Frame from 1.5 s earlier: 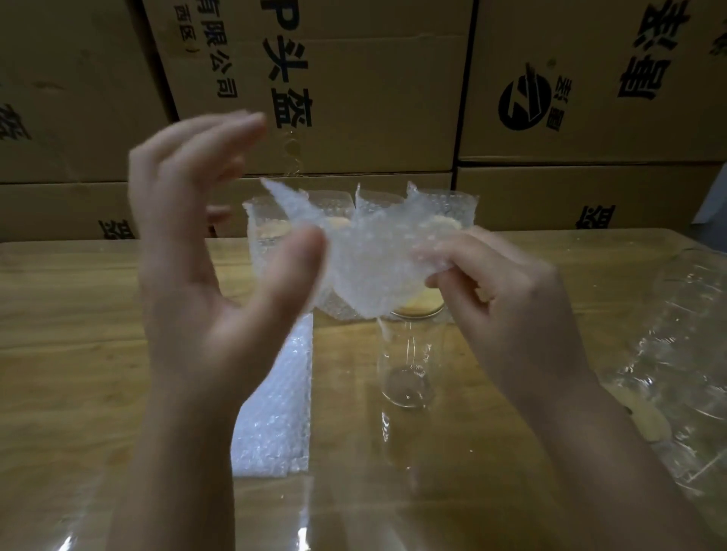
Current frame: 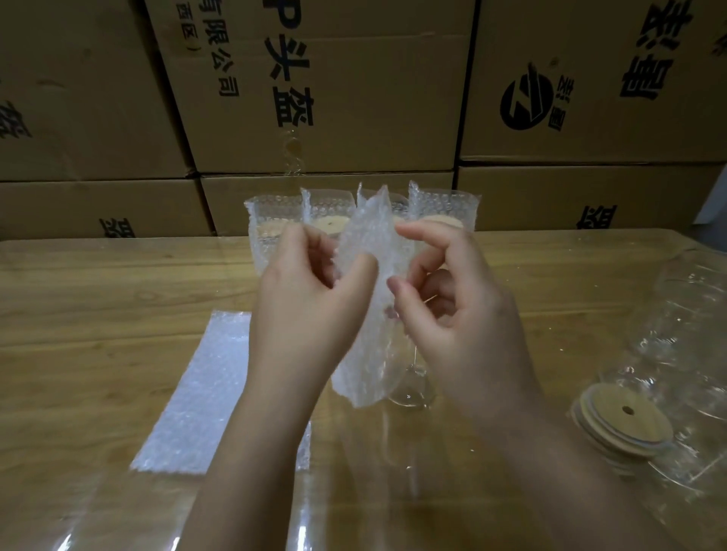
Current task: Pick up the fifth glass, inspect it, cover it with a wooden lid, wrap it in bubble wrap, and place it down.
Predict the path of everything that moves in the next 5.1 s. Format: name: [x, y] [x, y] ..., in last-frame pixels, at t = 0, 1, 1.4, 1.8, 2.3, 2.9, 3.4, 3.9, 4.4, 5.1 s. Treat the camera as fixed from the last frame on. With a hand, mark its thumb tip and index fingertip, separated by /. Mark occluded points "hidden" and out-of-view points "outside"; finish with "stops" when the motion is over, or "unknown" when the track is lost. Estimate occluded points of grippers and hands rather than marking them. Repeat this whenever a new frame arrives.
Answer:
bubble wrap bag: [369, 298] [364, 308] [359, 314] [355, 319] [349, 326] [352, 329] [357, 328] [359, 343] [367, 342] [377, 367]
clear glass with wooden lid: [409, 364] [409, 364] [409, 364] [409, 364] [409, 364] [422, 346] [484, 190] [449, 240] [433, 269] [391, 355]
left hand: [363, 257]/[344, 259] [346, 266]/[348, 275] unknown
right hand: [390, 281]/[391, 223] [413, 269]/[396, 243] unknown

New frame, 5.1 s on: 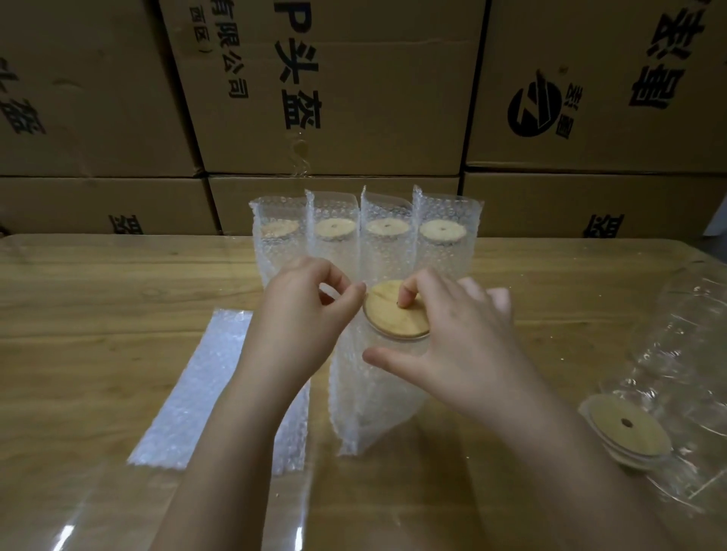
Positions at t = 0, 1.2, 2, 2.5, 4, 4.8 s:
bubble wrap bag: [373, 369] [369, 354] [374, 355] [388, 342] [388, 352] [558, 273]
clear glass with wooden lid: [386, 358] [369, 360] [372, 368] [388, 348] [388, 355] [555, 280]
left hand: [364, 282]/[350, 301] [353, 328]/[353, 333] [311, 309]/[318, 312] [327, 284]/[326, 283] [346, 299]/[361, 299] [367, 380]/[369, 394]
right hand: [357, 351]/[401, 307] [437, 258]/[401, 256] [449, 284]/[433, 289] [471, 270]/[454, 269] [374, 380]/[378, 311] [528, 265]/[551, 243]

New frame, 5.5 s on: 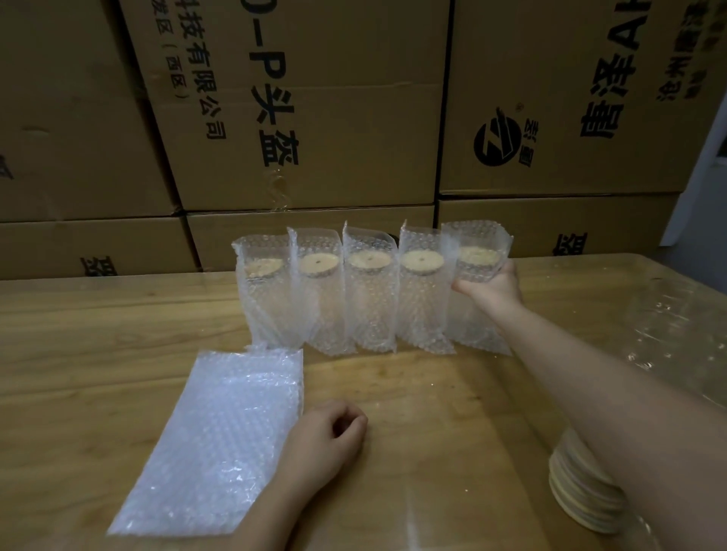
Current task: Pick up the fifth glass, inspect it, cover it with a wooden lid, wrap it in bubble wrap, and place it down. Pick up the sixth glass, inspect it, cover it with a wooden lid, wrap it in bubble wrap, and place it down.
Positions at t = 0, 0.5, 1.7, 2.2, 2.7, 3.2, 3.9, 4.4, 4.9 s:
clear drinking glass: hidden hidden [670, 359] [542, 341] [444, 327] [398, 400] [368, 378] [425, 393] [411, 374]
left hand: [360, 417]/[364, 428] [362, 416]/[365, 428] [397, 418]/[390, 431] unknown
right hand: [451, 278]/[491, 266] [449, 283]/[492, 259] [398, 424]/[392, 441] unknown

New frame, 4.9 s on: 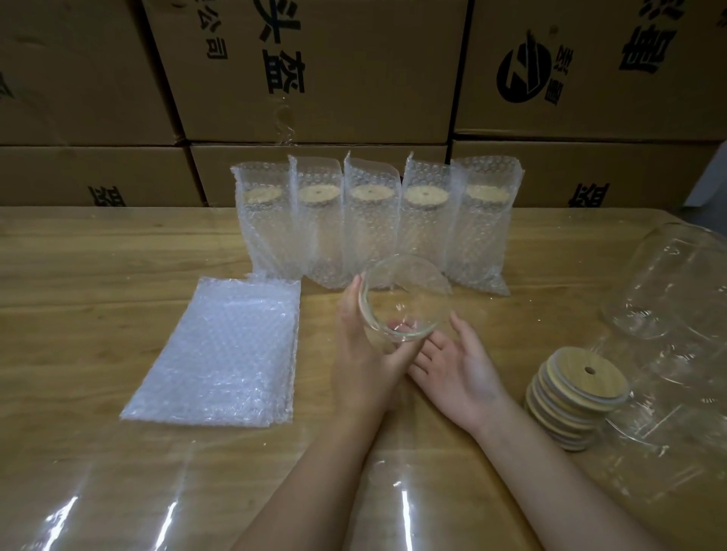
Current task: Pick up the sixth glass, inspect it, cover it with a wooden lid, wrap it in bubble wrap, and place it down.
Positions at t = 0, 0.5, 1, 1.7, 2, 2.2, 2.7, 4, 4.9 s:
clear drinking glass: [403, 304] [428, 319] [423, 308] [401, 321] [402, 310] [401, 314] [403, 316] [364, 328] [361, 331]
left hand: [429, 328]/[362, 274] [460, 350]/[407, 275] [422, 326]/[376, 275] [385, 332]/[412, 287] [380, 342]/[372, 280] [389, 337]/[392, 284] [379, 342]/[398, 289] [340, 282]/[343, 275] [326, 292]/[367, 288]
right hand: [445, 312]/[401, 320] [454, 311]/[426, 299] [430, 317]/[399, 315] [454, 312]/[465, 273] [418, 333]/[421, 294] [448, 315]/[432, 308] [463, 306]/[433, 311] [364, 369]/[368, 316] [335, 292]/[340, 254]

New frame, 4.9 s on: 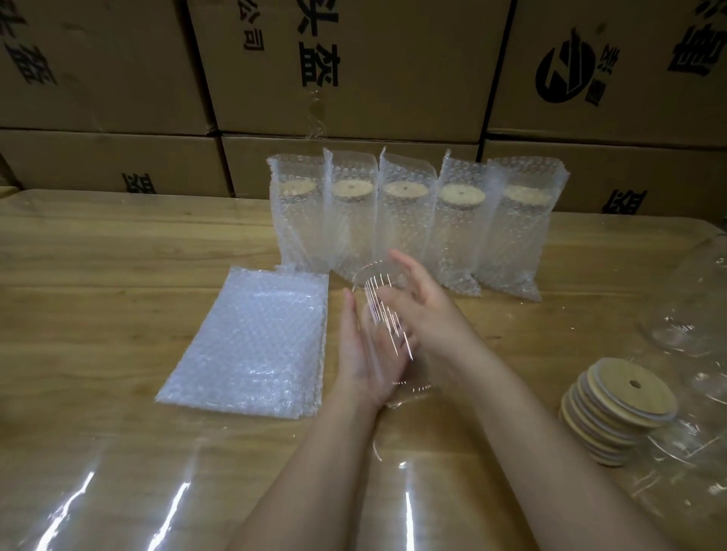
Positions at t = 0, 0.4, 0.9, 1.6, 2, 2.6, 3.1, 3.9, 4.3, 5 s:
clear drinking glass: [392, 329] [406, 330] [403, 295] [456, 288] [429, 296] [428, 301] [424, 317] [426, 310] [423, 309] [416, 305]
round wooden lid: [634, 385] [634, 385] [634, 385] [634, 385] [634, 385] [634, 385] [634, 385] [621, 374] [611, 367] [496, 267]
left hand: [358, 287]/[398, 286] [366, 288]/[408, 284] [390, 298]/[422, 305] [424, 304]/[439, 309] [434, 311]/[397, 284] [463, 332]/[402, 265] [456, 333]/[391, 267] [464, 335]/[390, 267] [464, 334]/[391, 266] [460, 334]/[391, 278]
right hand: [371, 288]/[377, 250] [396, 272]/[410, 258] [388, 314]/[447, 237] [471, 285]/[473, 269] [453, 276]/[436, 273] [464, 239]/[428, 241] [412, 291]/[402, 241] [614, 423]/[598, 341] [618, 441]/[611, 389] [502, 274]/[506, 228]

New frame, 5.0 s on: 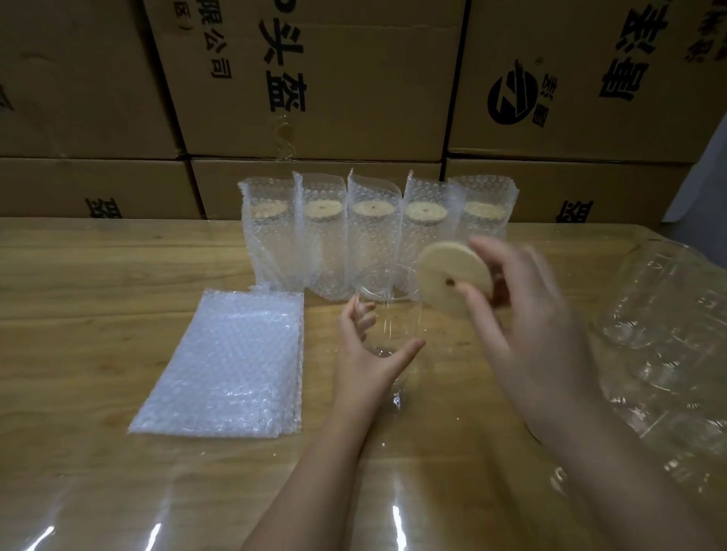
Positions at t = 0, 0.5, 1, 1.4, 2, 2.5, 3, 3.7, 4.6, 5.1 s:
round wooden lid: [453, 279] [390, 271] [384, 278] [391, 276] [390, 276] [388, 277] [389, 278] [390, 278] [388, 263] [388, 263]
bubble wrap bag: [232, 362] [232, 362] [232, 362] [232, 362] [232, 362] [232, 362] [226, 361] [236, 346] [330, 277] [364, 250]
left hand: [429, 343]/[363, 293] [420, 342]/[364, 294] [401, 334]/[365, 290] [427, 291]/[375, 247] [413, 279]/[396, 252] [351, 304]/[371, 323] [306, 342]/[288, 340] [245, 299]/[256, 291] [249, 237]/[272, 250] [282, 224]/[280, 217]
right hand: [458, 286]/[460, 244] [401, 266]/[398, 236] [390, 274]/[379, 259] [358, 350]/[394, 291] [359, 358]/[400, 300] [358, 359]/[394, 302] [361, 363]/[393, 300] [365, 354]/[394, 302] [352, 291]/[336, 265] [445, 242]/[436, 248]

